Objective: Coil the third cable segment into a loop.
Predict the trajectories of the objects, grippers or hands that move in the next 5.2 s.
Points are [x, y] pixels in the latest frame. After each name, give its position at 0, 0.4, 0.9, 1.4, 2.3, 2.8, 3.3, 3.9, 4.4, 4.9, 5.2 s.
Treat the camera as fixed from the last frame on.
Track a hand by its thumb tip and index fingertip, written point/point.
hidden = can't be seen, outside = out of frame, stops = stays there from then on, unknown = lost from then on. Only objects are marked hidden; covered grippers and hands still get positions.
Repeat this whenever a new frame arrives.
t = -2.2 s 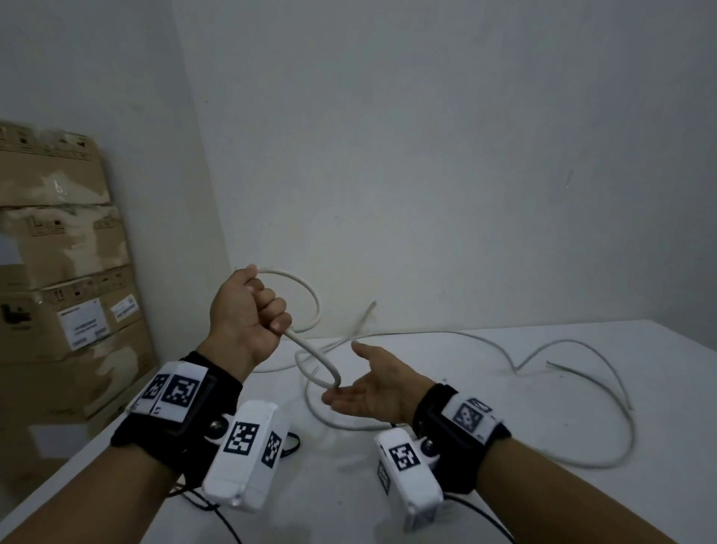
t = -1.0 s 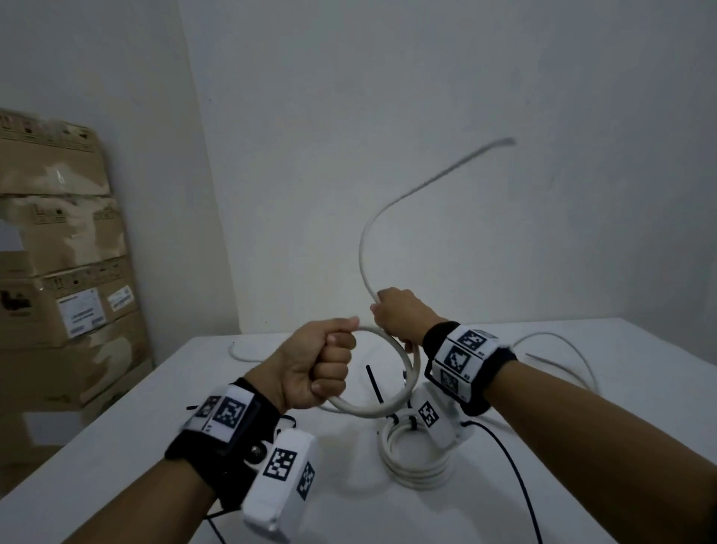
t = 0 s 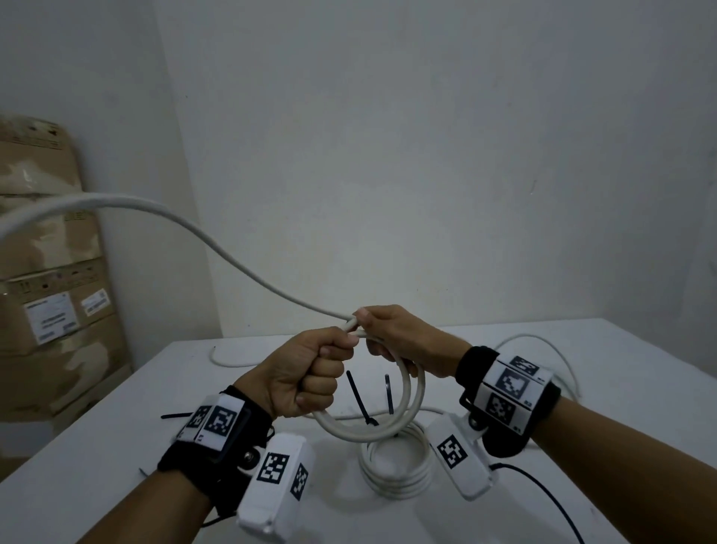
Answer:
thick white cable: [372, 387] [367, 405] [371, 403] [367, 400] [353, 312] [332, 234] [297, 210] [276, 213] [270, 190] [315, 189] [321, 198]
left hand: [353, 339]/[319, 348] [356, 350]/[322, 361] [362, 339]/[351, 353] [330, 375]/[333, 338] [329, 274]/[325, 278] [290, 209]/[284, 211] [261, 217]/[259, 216] [244, 229]/[244, 223] [230, 188]/[236, 197] [277, 170]/[287, 185] [278, 174]/[279, 184]
right hand: [356, 304]/[343, 334] [345, 311]/[351, 353] [363, 334]/[384, 350] [349, 327]/[367, 348] [348, 256]/[369, 253] [223, 416]/[233, 389] [198, 532]/[208, 464] [200, 519]/[225, 456] [298, 382]/[296, 411] [267, 381]/[265, 393] [274, 379]/[267, 378]

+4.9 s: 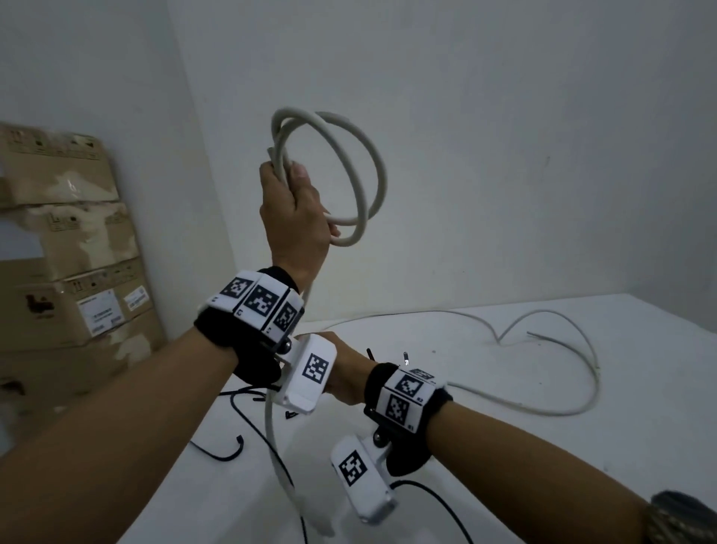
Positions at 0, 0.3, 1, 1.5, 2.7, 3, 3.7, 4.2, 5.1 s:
thick white cable: [328, 177] [334, 186] [405, 215] [406, 215] [330, 329] [344, 354] [357, 373] [358, 381] [367, 424]
left hand: [293, 162]/[303, 175] [294, 166]/[295, 175] [354, 181]/[352, 184] [355, 177]/[353, 180] [297, 303]/[306, 309] [314, 325]/[323, 332] [335, 336]/[346, 345] [339, 340]/[350, 353] [366, 376]/[368, 385]
right hand: [294, 355]/[293, 364] [300, 354]/[295, 352] [288, 343]/[277, 341] [324, 324]/[327, 330] [403, 315]/[394, 322] [387, 319]/[390, 313] [390, 330]/[374, 310] [395, 343]/[381, 321] [367, 378]/[373, 360]

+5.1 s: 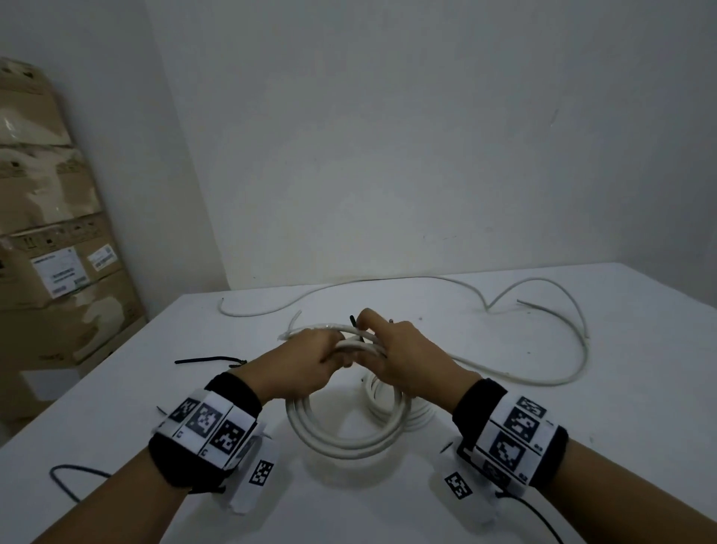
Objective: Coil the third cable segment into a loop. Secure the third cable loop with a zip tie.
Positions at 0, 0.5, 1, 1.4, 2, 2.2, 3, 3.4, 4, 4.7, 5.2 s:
thick white cable: [347, 396] [357, 402] [359, 379] [321, 368] [166, 367] [166, 370] [305, 329] [324, 321] [346, 342] [369, 344] [354, 347]
black zip tie: [256, 372] [256, 372] [256, 372] [256, 372] [256, 372] [240, 368] [300, 327] [350, 329] [357, 301] [364, 289] [368, 321]
left hand: [347, 346]/[350, 355] [355, 351]/[344, 365] [356, 336]/[324, 281] [309, 333]/[304, 334] [158, 335]/[148, 340] [158, 337]/[151, 341] [304, 304]/[287, 283] [319, 297]/[308, 272] [342, 279]/[329, 286] [351, 279]/[361, 292] [337, 274]/[334, 297]
right hand: [349, 348]/[356, 329] [349, 346]/[352, 326] [359, 328]/[364, 323] [311, 316]/[315, 323] [262, 356]/[276, 354] [270, 368]/[277, 363] [318, 349]/[324, 372] [357, 345]/[358, 357] [344, 322]/[335, 317] [356, 316]/[345, 320] [359, 344]/[352, 352]

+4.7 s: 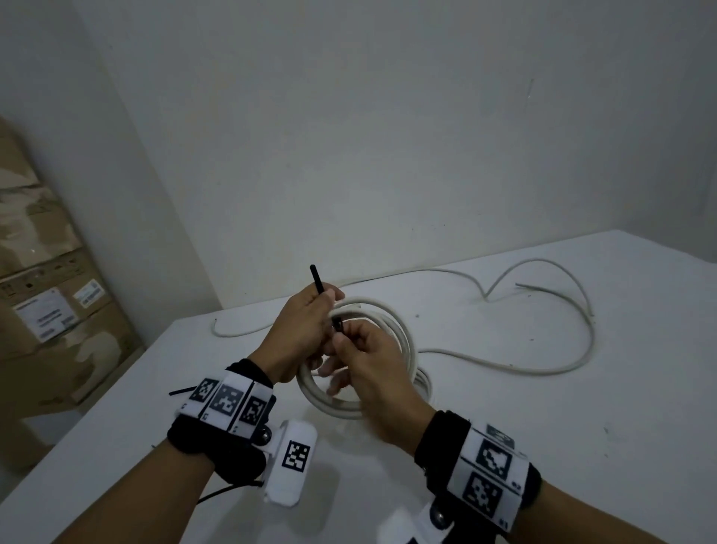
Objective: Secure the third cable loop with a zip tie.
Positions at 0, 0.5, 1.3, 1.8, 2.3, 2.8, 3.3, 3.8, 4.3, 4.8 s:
thick white cable: [358, 357] [343, 361] [356, 389] [360, 393] [356, 395] [357, 400] [371, 401] [372, 401] [370, 392] [378, 410]
black zip tie: [329, 308] [340, 344] [329, 306] [346, 319] [350, 325] [359, 337] [371, 344] [375, 348] [371, 338] [368, 348]
left hand: [331, 290]/[344, 302] [315, 287]/[316, 311] [330, 295]/[344, 304] [340, 312]/[355, 327] [352, 314]/[360, 332] [353, 319]/[363, 331] [367, 318]/[364, 342] [370, 319]/[386, 324] [359, 312]/[363, 329] [359, 323]/[361, 349]
right hand: [338, 331]/[326, 336] [346, 359]/[339, 369] [342, 313]/[340, 324] [348, 310]/[345, 328] [354, 312]/[353, 340] [356, 318]/[345, 308] [373, 313]/[363, 317] [367, 320]/[355, 308] [375, 306]/[381, 311] [373, 317]/[376, 322]

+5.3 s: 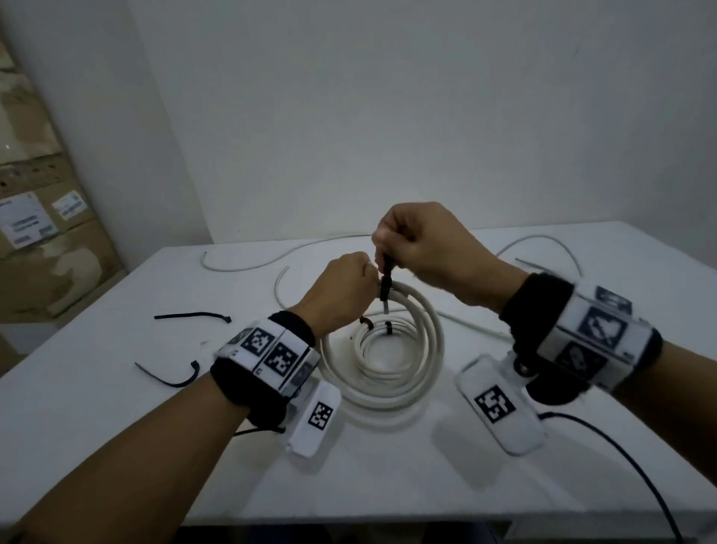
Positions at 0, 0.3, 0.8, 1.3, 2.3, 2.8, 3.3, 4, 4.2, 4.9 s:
thick white cable: [380, 348] [392, 356] [384, 383] [390, 400] [403, 322] [424, 319] [423, 326] [401, 342] [396, 336] [500, 350]
black zip tie: [385, 283] [395, 287] [393, 312] [408, 313] [360, 275] [383, 275] [381, 282] [366, 305] [355, 305] [438, 309]
left hand: [371, 261]/[374, 285] [383, 274]/[387, 293] [373, 307]/[381, 318] [374, 319]/[381, 329] [363, 296]/[359, 298] [385, 300]/[382, 293] [383, 311]/[376, 297] [362, 326]/[358, 311] [356, 328]/[353, 317] [446, 337]/[430, 331]
right hand: [374, 234]/[379, 248] [374, 222]/[389, 231] [363, 251]/[375, 258] [374, 244]/[388, 246] [423, 301]/[414, 286] [437, 289]/[420, 290] [429, 297]/[422, 298] [405, 310]/[414, 323] [410, 309]/[410, 316] [493, 332]/[489, 328]

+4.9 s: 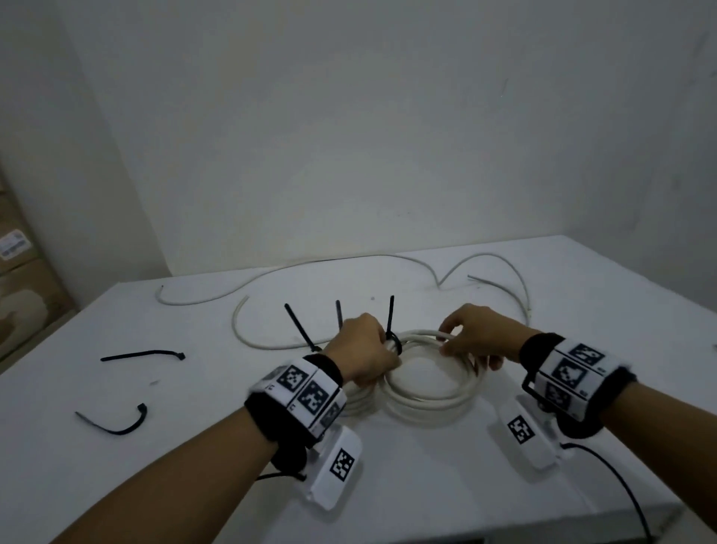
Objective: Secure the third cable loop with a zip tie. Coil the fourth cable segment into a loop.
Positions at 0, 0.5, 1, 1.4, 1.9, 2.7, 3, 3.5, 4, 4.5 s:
thick white cable: [430, 370] [454, 367] [447, 353] stops
black zip tie: [390, 331] [403, 337] stops
thin white cable: [387, 255] [387, 255] [387, 255] [403, 255] [340, 190] [325, 194] [305, 225] [277, 233] [238, 239] [284, 304]
left hand: [397, 358]/[384, 353] [423, 363]/[398, 352] [389, 267]/[381, 268] [357, 237]/[348, 242] [353, 215]/[307, 159] [263, 156]/[285, 162] [249, 149]/[272, 156] [195, 152]/[207, 164] [124, 172]/[139, 180] [198, 224]/[202, 235]
right hand: [443, 349]/[440, 345] [457, 349]/[460, 343] [478, 271]/[479, 246] [480, 284]/[495, 284] [379, 81]/[385, 113] [372, 175]/[362, 183] [316, 217]/[299, 235] [326, 234]/[297, 230] [324, 206]/[313, 207] [367, 193]/[354, 195]

